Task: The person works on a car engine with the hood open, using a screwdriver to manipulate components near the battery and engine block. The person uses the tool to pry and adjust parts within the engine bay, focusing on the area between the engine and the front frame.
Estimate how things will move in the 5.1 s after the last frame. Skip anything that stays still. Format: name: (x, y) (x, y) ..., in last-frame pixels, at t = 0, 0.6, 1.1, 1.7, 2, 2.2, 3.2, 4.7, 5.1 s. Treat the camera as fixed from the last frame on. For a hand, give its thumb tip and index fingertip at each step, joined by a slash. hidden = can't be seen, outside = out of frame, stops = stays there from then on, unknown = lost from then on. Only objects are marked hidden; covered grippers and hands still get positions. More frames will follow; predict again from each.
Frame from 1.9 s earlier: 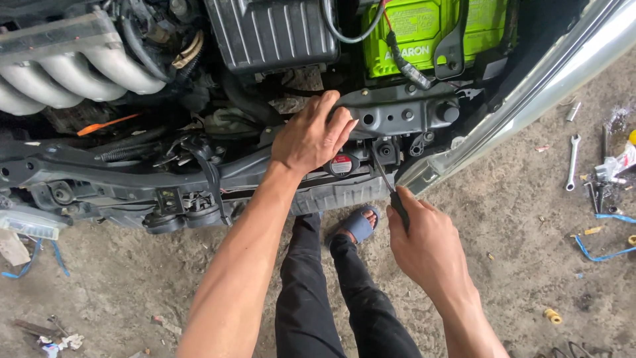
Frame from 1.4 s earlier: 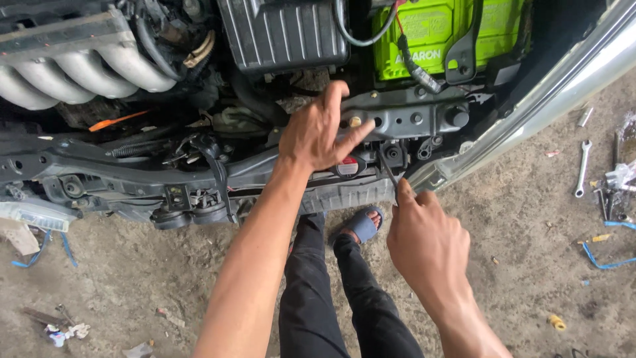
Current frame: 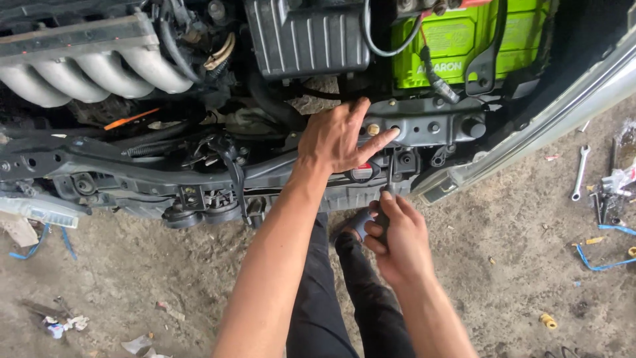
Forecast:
black-handled screwdriver: (388, 194) (384, 192) (383, 211) (412, 224) (410, 205) (403, 200) (420, 207) (413, 205) (408, 203)
left hand: (392, 140)/(367, 109) (391, 141)/(367, 109) (389, 136)/(366, 110) (386, 135)/(366, 105) (387, 134)/(366, 104) (388, 132)/(366, 107) (390, 131)/(365, 108) (391, 129)/(367, 110) (340, 165)/(320, 120)
right hand: (385, 192)/(377, 197) (385, 193)/(371, 193) (381, 230)/(386, 204) (415, 245)/(420, 224) (411, 227)/(417, 204) (404, 218)/(408, 196) (427, 219)/(413, 202) (418, 223)/(415, 198) (411, 231)/(413, 200)

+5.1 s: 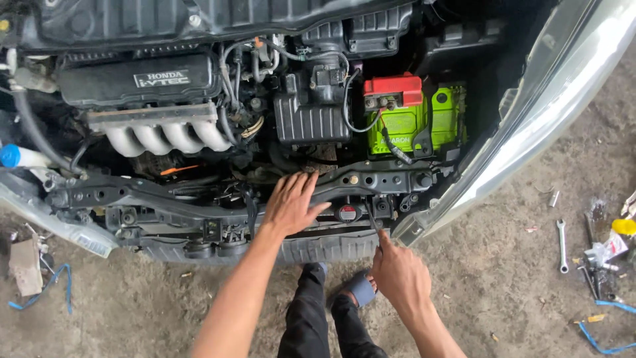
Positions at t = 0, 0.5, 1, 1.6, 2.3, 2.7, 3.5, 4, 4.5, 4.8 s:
black-handled screwdriver: (378, 231) (384, 222) (380, 236) (381, 225) (372, 232) (348, 233) (328, 216) (331, 223) (325, 233) (325, 233)
left hand: (329, 203)/(315, 172) (314, 200)/(314, 171) (312, 203)/(287, 173) (308, 202)/(294, 181) stops
right hand: (380, 251)/(383, 229) (396, 241)/(385, 226) (379, 259)/(380, 240) (386, 244)/(382, 230) (371, 255)/(379, 228) (355, 246)/(351, 230) (338, 227)/(334, 218) (338, 246)/(334, 229) (330, 250)/(329, 227) (328, 251)/(329, 231)

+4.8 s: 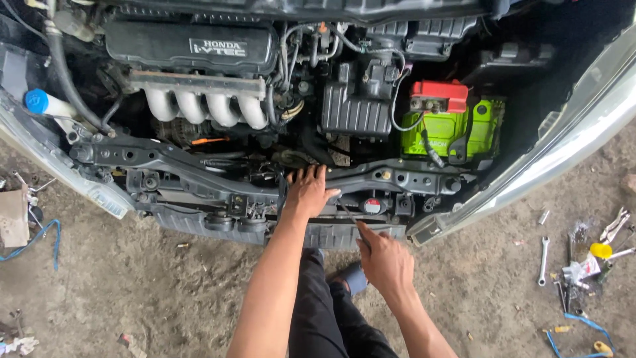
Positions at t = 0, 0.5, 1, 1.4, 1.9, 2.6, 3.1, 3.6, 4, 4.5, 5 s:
black-handled screwdriver: (357, 223) (357, 227) (349, 230) (341, 236) (348, 244) (272, 205) (259, 206) stops
left hand: (338, 188)/(324, 166) (338, 190)/(323, 166) (337, 190)/(323, 167) (339, 191)/(323, 166) (311, 194)/(329, 165) (257, 196)/(251, 160) (259, 191)/(254, 158) (256, 189)/(251, 159) (256, 189)/(250, 158) (255, 188)/(249, 157) (264, 189)/(255, 158)
right hand: (359, 241)/(359, 221) (358, 240)/(357, 225) (350, 247)/(350, 227) (342, 243)/(340, 228) (346, 263)/(355, 241) (268, 223)/(275, 208) (249, 214)/(263, 207) (250, 226)/(263, 211) (252, 217)/(264, 207) (252, 221)/(268, 209) (259, 222)/(271, 205)

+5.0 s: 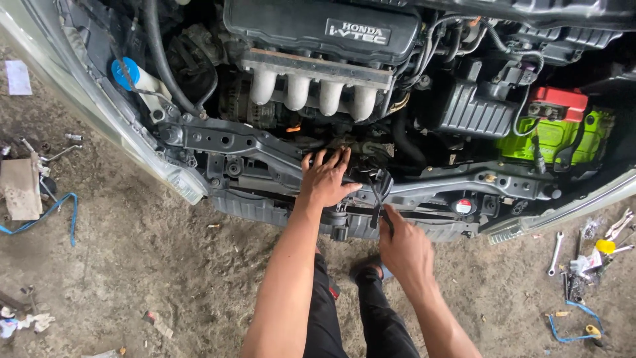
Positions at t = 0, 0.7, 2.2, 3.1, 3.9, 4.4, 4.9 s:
black-handled screwdriver: (383, 209) (384, 208) (385, 211) (401, 208) (395, 194) (399, 180) (411, 192)
right hand: (384, 222)/(388, 204) (386, 220)/(386, 204) (388, 229)/(395, 210) (403, 226)/(409, 209) (394, 212)/(399, 197) (401, 193)/(397, 180) (411, 211)/(409, 196)

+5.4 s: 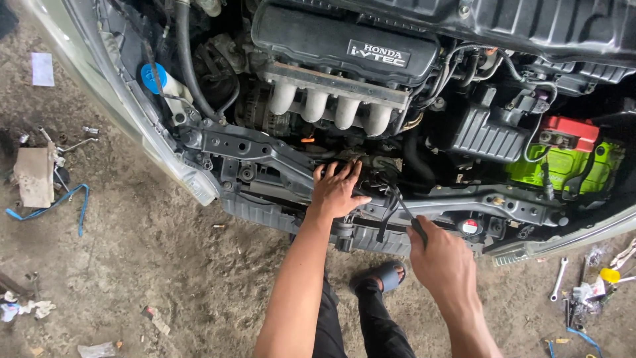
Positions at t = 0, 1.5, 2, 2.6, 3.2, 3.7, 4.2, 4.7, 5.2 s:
black-handled screwdriver: (411, 218) (411, 222) (410, 219) (412, 212) (413, 246) (410, 240) (400, 228) (371, 199) (316, 149)
left hand: (370, 198)/(360, 162) (369, 198)/(360, 163) (371, 199)/(360, 164) (369, 198)/(360, 165) (375, 188)/(360, 161) (378, 187)/(362, 166) (358, 174)/(349, 159) (289, 139)/(281, 143) (276, 136)/(267, 139)
right hand: (412, 229)/(422, 217) (410, 238)/(422, 221) (411, 232)/(421, 217) (419, 219)/(418, 214) (413, 257)/(421, 244) (413, 254)/(416, 240) (404, 242)/(409, 226) (372, 212)/(380, 200) (318, 159)/(327, 149)

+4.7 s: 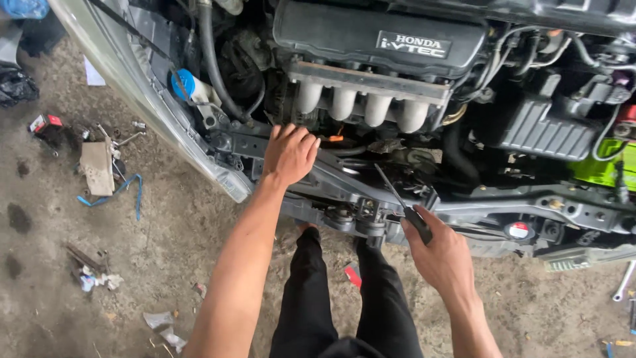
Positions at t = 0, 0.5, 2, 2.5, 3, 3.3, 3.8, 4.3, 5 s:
black-handled screwdriver: (404, 207) (346, 150) (323, 133) (323, 126) (320, 123) (317, 117) (308, 116) (302, 122) (310, 125)
left hand: (318, 140)/(310, 143) (305, 137)/(296, 139) (299, 134)/(291, 141) (297, 132)/(294, 133) stops
right hand: (405, 222)/(415, 206) (347, 162)/(357, 150) (324, 140)/(335, 130) (324, 134)/(337, 125) (317, 133)/(329, 123) (319, 129)/(321, 113) (318, 130)/(310, 119) (311, 134)/(300, 126) (313, 136)/(312, 119)

